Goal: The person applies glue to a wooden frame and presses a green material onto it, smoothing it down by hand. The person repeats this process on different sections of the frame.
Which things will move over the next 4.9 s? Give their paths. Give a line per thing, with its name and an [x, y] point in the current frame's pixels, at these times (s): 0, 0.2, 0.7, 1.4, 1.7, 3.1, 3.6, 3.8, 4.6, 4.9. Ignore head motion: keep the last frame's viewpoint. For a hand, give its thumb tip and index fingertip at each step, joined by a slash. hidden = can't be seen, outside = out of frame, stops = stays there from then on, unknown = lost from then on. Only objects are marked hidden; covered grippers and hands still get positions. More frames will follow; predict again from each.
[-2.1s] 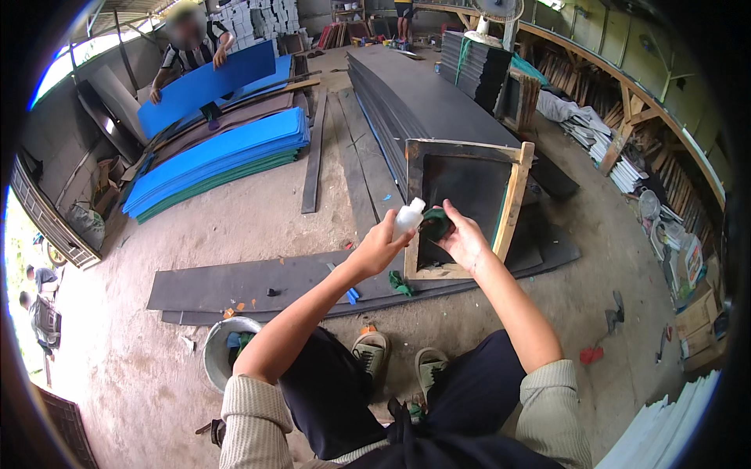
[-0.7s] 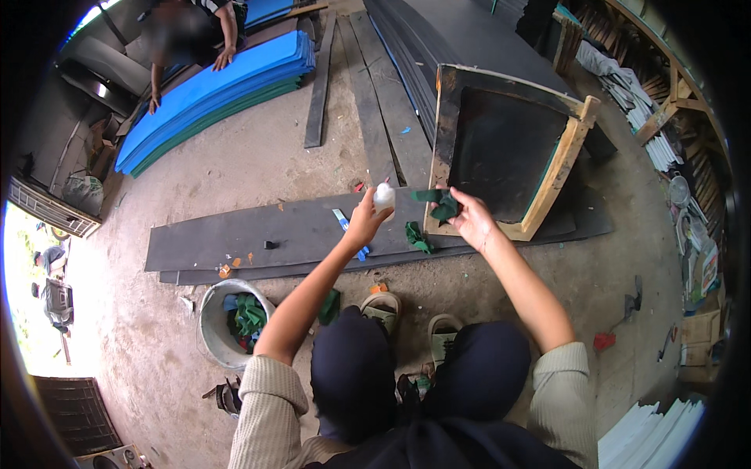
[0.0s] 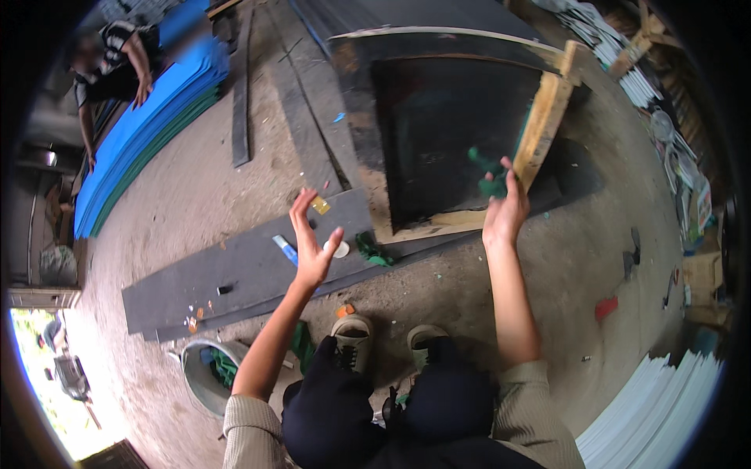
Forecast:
wooden screen-printing frame: [452, 138] [452, 138] [445, 127] [445, 130] [442, 134] [454, 135] [464, 134] [464, 133] [455, 125] [453, 122]
green rag: [489, 175] [507, 127] [508, 124] [509, 120] [509, 118] hidden hidden hidden hidden hidden
left hand: [342, 229]/[314, 194] [389, 145]/[337, 115] [376, 130]/[335, 118] [375, 132]/[357, 135] [368, 137]/[354, 139] [385, 129]/[365, 130] [401, 125]/[384, 132] [401, 126]/[384, 132] [379, 131]/[363, 132] [372, 131]/[359, 133]
right hand: [514, 172]/[506, 161] [507, 131]/[520, 118] [435, 116]/[478, 88] [494, 128]/[495, 101] [511, 126]/[513, 120] [468, 121]/[518, 103] [464, 136]/[497, 105] [443, 164]/[488, 138] [461, 148]/[507, 142] [466, 92]/[523, 97]

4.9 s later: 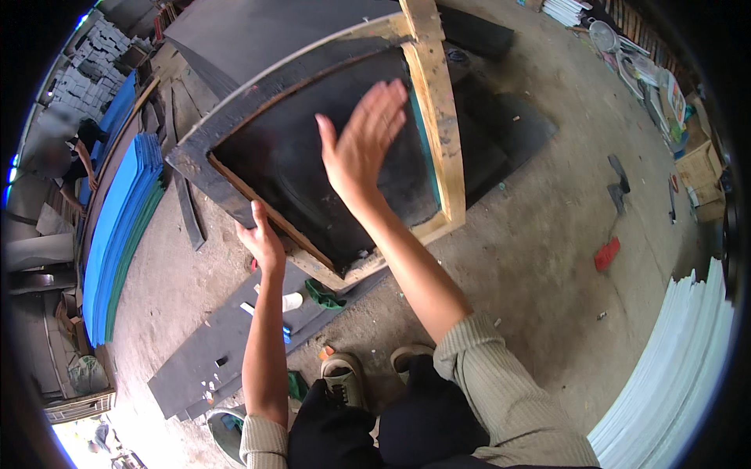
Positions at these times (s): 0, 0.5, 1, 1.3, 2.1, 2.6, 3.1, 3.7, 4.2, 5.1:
wooden screen-printing frame: [329, 150] [326, 156] [319, 160] [327, 156] [334, 151] [329, 151] [328, 150] [327, 152] [340, 149] [321, 169]
green rag: hidden hidden hidden hidden [432, 190] [427, 196] [391, 55] [416, 164] [437, 204] [419, 223]
left hand: [254, 200]/[253, 201] [254, 213]/[245, 214] [254, 216]/[249, 214] [262, 207]/[257, 207] [258, 200]/[258, 203] [253, 204]/[251, 207] [257, 201]/[257, 204] [255, 203]/[250, 203] [259, 199]/[260, 204] [261, 199]/[256, 202]
right hand: [321, 115]/[385, 85] [329, 148]/[395, 127] [332, 150]/[397, 138] [375, 168]/[425, 176] [424, 196]/[428, 190] [418, 201]/[428, 191] [318, 111]/[366, 72] [359, 193]/[401, 173] [390, 200]/[425, 201] [418, 219]/[418, 211]

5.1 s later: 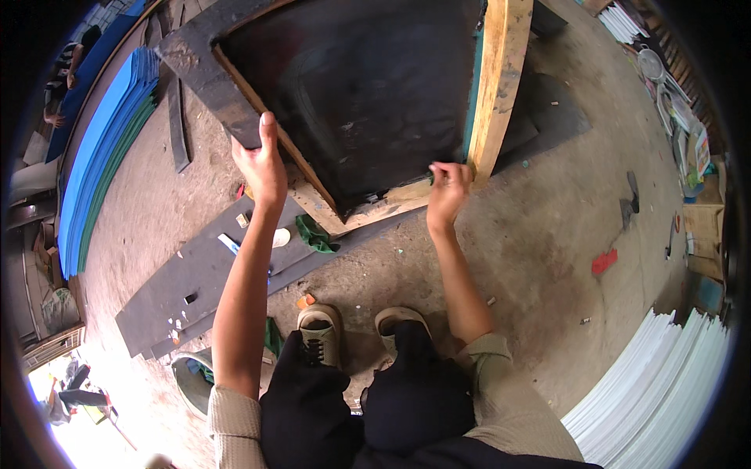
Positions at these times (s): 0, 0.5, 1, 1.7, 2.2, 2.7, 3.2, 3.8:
wooden screen-printing frame: [352, 88] [350, 89] [351, 91] [361, 71] [371, 69] [372, 68] [363, 69] [378, 91]
green rag: [435, 177] [382, 190] [440, 169] [453, 163] [457, 161] [453, 114] [456, 81] [375, 159]
left hand: [265, 112]/[258, 118] [268, 111]/[261, 119] [268, 110]/[260, 115] [257, 112]/[256, 121] [252, 115]/[249, 122] [253, 117]/[248, 122] [254, 125]/[247, 130] [277, 152]/[251, 133]
right hand: [434, 172]/[437, 163] [385, 188]/[381, 188] [439, 166]/[440, 161] [429, 171]/[455, 155] [415, 151]/[448, 151] [404, 121]/[444, 116] [375, 81]/[432, 79] [375, 163]/[372, 147]

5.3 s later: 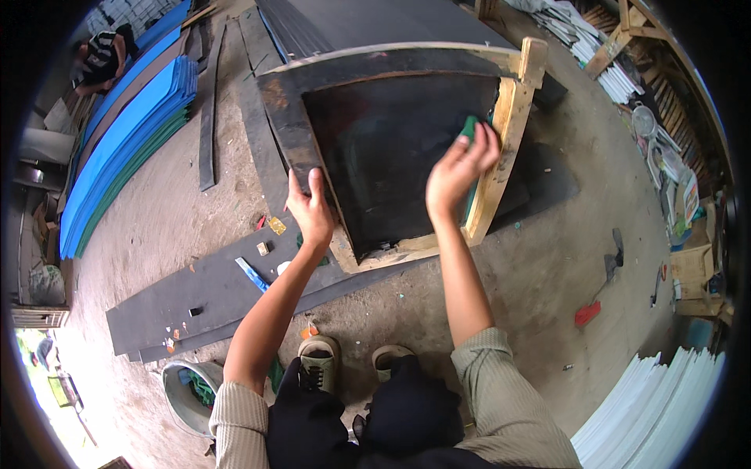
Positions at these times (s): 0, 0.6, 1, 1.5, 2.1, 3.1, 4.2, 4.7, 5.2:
green rag: [472, 129] [454, 120] [400, 117] hidden hidden hidden hidden hidden hidden
left hand: [314, 167]/[302, 162] [305, 164]/[298, 159] [313, 142]/[298, 150] [318, 171]/[303, 163] [313, 165]/[293, 154] [304, 158]/[279, 146] [304, 157]/[277, 147] [308, 159]/[283, 150] [314, 164]/[297, 153]
right hand: [455, 139]/[473, 127] [407, 158]/[445, 118] [365, 157]/[415, 115] [390, 164]/[450, 149] [416, 202]/[461, 208] [440, 185]/[462, 209] [397, 141]/[442, 162] [414, 147]/[452, 162] [390, 137]/[440, 105]

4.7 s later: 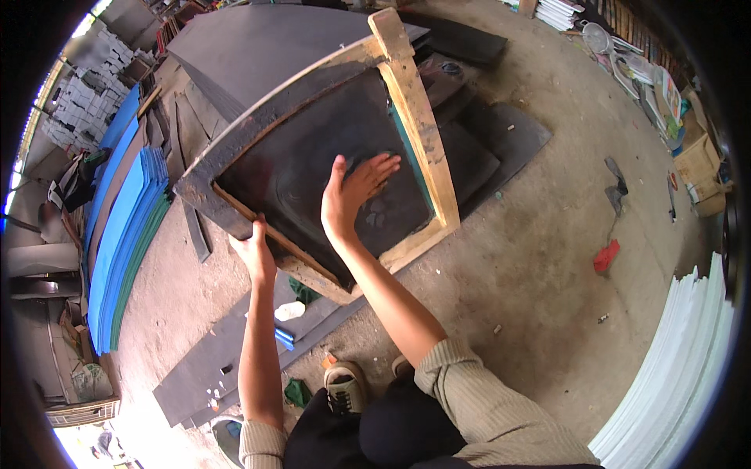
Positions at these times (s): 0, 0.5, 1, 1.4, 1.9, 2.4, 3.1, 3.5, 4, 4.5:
wooden screen-printing frame: [329, 164] [312, 186] [309, 190] [314, 186] [315, 192] [317, 189] [314, 190] [328, 184] [332, 183] [323, 180]
green rag: hidden hidden [187, 213] hidden hidden hidden [310, 229] [296, 234] [278, 240] [303, 235]
left hand: [261, 213]/[241, 210] [266, 215]/[251, 211] [276, 211]/[259, 211] [237, 218]/[246, 201] [235, 217]/[245, 199] [236, 218]/[252, 203] [238, 218]/[246, 199] [282, 230]/[265, 227] [307, 259]/[315, 254] [309, 261]/[315, 252]
right hand: [348, 165]/[396, 162] [322, 165]/[353, 116] [324, 198]/[302, 160] [325, 212]/[297, 187] [339, 220]/[315, 194] [357, 246]/[349, 216] [367, 227]/[380, 194] [345, 228]/[362, 193] [347, 222]/[367, 188] [354, 226]/[381, 199]

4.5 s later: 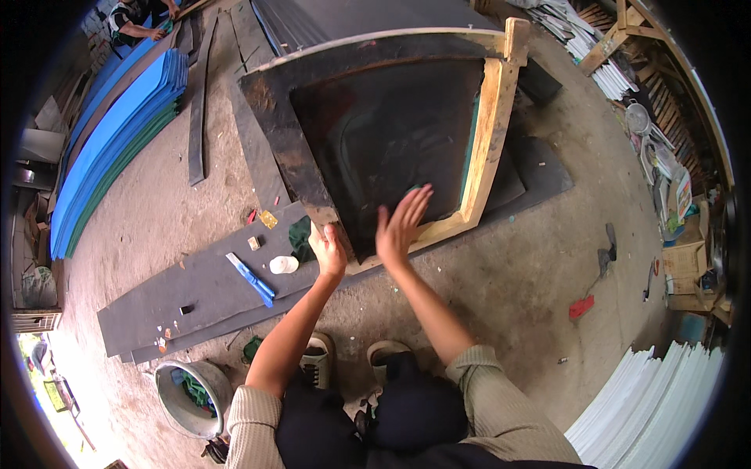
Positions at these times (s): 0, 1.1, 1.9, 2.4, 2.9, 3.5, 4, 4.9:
wooden screen-printing frame: [387, 143] [367, 165] [381, 166] [558, 270] [652, 291] [408, 144] [403, 149] [430, 199]
green rag: [415, 190] [218, 286] [254, 312] stops
left hand: [326, 219]/[329, 212] [258, 263]/[252, 255] [254, 229]/[250, 216] [375, 209]/[370, 184] [431, 135]/[424, 111] [299, 149]/[303, 144] [311, 149]/[314, 149] [330, 191]/[330, 190]
right hand: [383, 199]/[420, 183] [265, 257]/[257, 249] [328, 211]/[369, 185] [558, 244]/[603, 230] [704, 350]/[720, 289] [531, 129]/[526, 117] [503, 138]/[502, 130] [534, 170]/[531, 160]

